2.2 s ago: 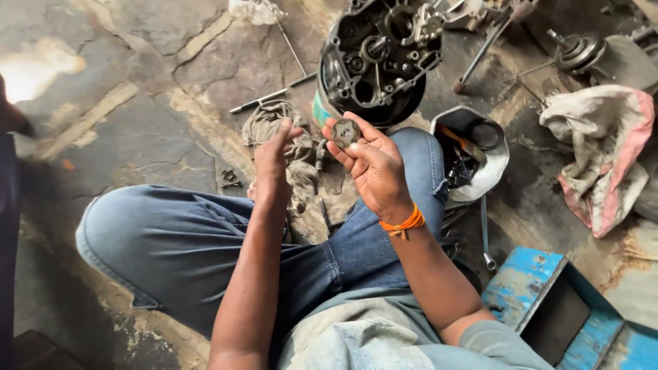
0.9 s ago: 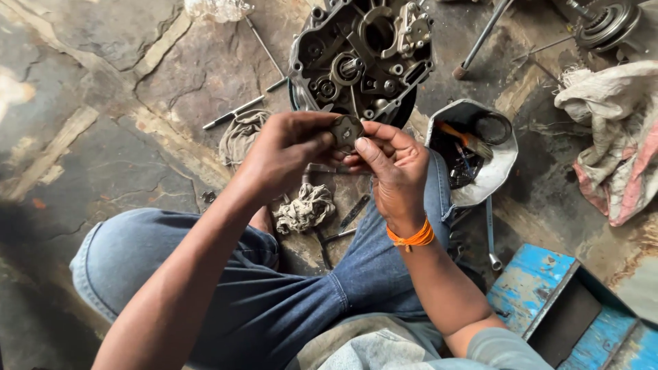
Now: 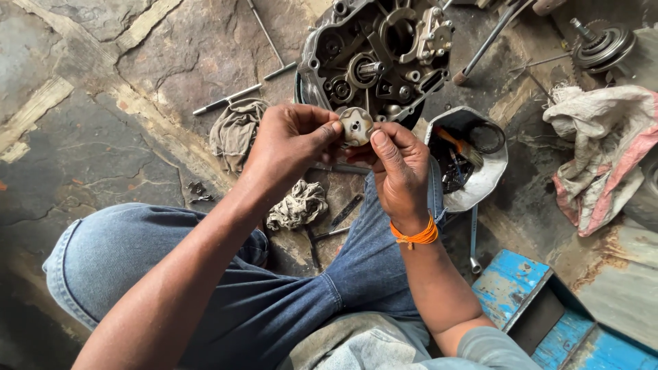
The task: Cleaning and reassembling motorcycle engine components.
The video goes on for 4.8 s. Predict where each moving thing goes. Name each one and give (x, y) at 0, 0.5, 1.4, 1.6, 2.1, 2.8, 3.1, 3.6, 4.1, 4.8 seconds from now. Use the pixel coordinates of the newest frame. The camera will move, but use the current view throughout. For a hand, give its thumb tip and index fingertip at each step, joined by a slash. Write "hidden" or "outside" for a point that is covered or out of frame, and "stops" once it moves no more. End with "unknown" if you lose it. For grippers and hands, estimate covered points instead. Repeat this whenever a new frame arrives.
small star-shaped metal cam plate: (355, 126) (349, 124) (346, 126) (344, 126) (348, 122) (340, 127) (342, 69) (331, 59) stops
left hand: (338, 125)/(343, 126) (331, 126)/(336, 121) (328, 119)/(334, 106) (328, 119)/(334, 109) (329, 125)/(332, 116) (320, 124)/(322, 118) (309, 115)/(305, 101) (309, 130)/(306, 105) (314, 135)/(308, 106) (313, 135)/(307, 108)
right hand: (382, 134)/(367, 128) (370, 129)/(364, 108) (345, 148)/(374, 124) (345, 149)/(372, 121) (363, 130)/(359, 123) (335, 145)/(344, 113) (333, 82)/(358, 52) (324, 72)/(337, 56) (331, 76)/(346, 46) (331, 73)/(348, 36)

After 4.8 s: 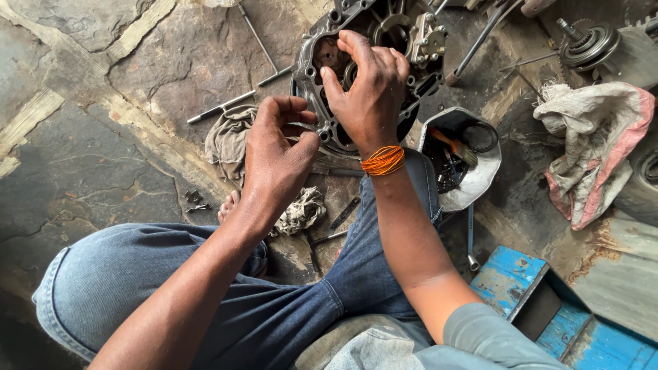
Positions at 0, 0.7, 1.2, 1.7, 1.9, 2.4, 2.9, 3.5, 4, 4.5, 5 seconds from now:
small star-shaped metal cam plate: (329, 56) (329, 50) (328, 46) (326, 46) (326, 46) (326, 47) (358, 30) (362, 34) (347, 40) (324, 47) (324, 46)
left hand: (309, 135)/(302, 107) (316, 106)/(297, 76) (322, 96)/(308, 50) (323, 95)/(309, 55) (325, 98)/(309, 54) (329, 107)/(311, 52) (313, 85)/(294, 36) (323, 92)/(309, 52) (319, 82)/(302, 48) (310, 78)/(303, 45) (313, 88)/(308, 51)
right hand: (326, 71)/(343, 33) (345, 78)/(365, 47) (331, 69)/(342, 37) (329, 67)/(337, 35) (329, 68)/(337, 36) (323, 69)/(340, 38) (358, 49)/(373, 26) (362, 54)/(370, 38) (344, 62)/(358, 40) (322, 64)/(338, 35) (321, 66)/(333, 33)

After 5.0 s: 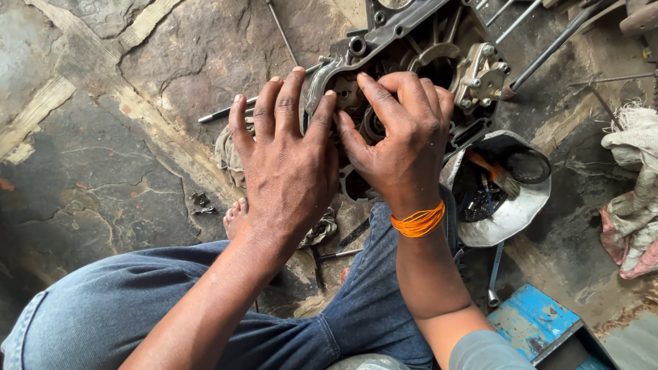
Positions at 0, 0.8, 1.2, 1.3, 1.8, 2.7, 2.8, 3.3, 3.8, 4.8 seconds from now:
small star-shaped metal cam plate: (347, 94) (346, 93) (344, 93) (345, 92) (346, 93) (421, 79) (409, 77) (392, 83) (389, 92) (387, 92)
left hand: (327, 140)/(326, 94) (328, 148)/(322, 96) (327, 147)/(320, 96) (327, 146)/(319, 97) (336, 145)/(317, 100) (330, 129)/(324, 100) (335, 133)/(326, 96) (339, 134)/(325, 88) (329, 109)/(322, 71) (328, 112)/(327, 95)
right hand: (340, 114)/(361, 77) (343, 118)/(361, 75) (342, 117)/(361, 76) (342, 117)/(361, 75) (340, 118)/(367, 73) (418, 101)/(426, 73) (409, 102)/(420, 71) (389, 109)/(401, 77) (385, 115)/(399, 85) (379, 116)/(398, 84)

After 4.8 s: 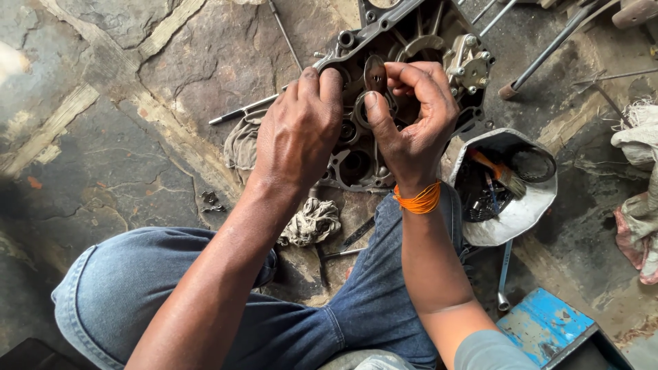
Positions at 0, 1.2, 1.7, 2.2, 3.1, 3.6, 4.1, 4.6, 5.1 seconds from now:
small star-shaped metal cam plate: (375, 76) (339, 83) (338, 78) (337, 82) (337, 82) (338, 79) (334, 88) (423, 114) (398, 143)
left hand: (326, 99)/(324, 83) (320, 109)/(321, 77) (314, 122)/(318, 80) (315, 128)/(320, 86) (319, 129)/(318, 84) (317, 124)/(317, 85) (285, 90)/(272, 56) (275, 100)/(274, 78) (339, 139)/(329, 99)
right hand: (370, 96)/(385, 70) (337, 104)/(353, 67) (336, 100)/(349, 62) (337, 103)/(349, 67) (338, 103)/(351, 69) (336, 100)/(354, 61) (323, 103)/(345, 72) (407, 138)/(423, 109) (386, 156)/(408, 127)

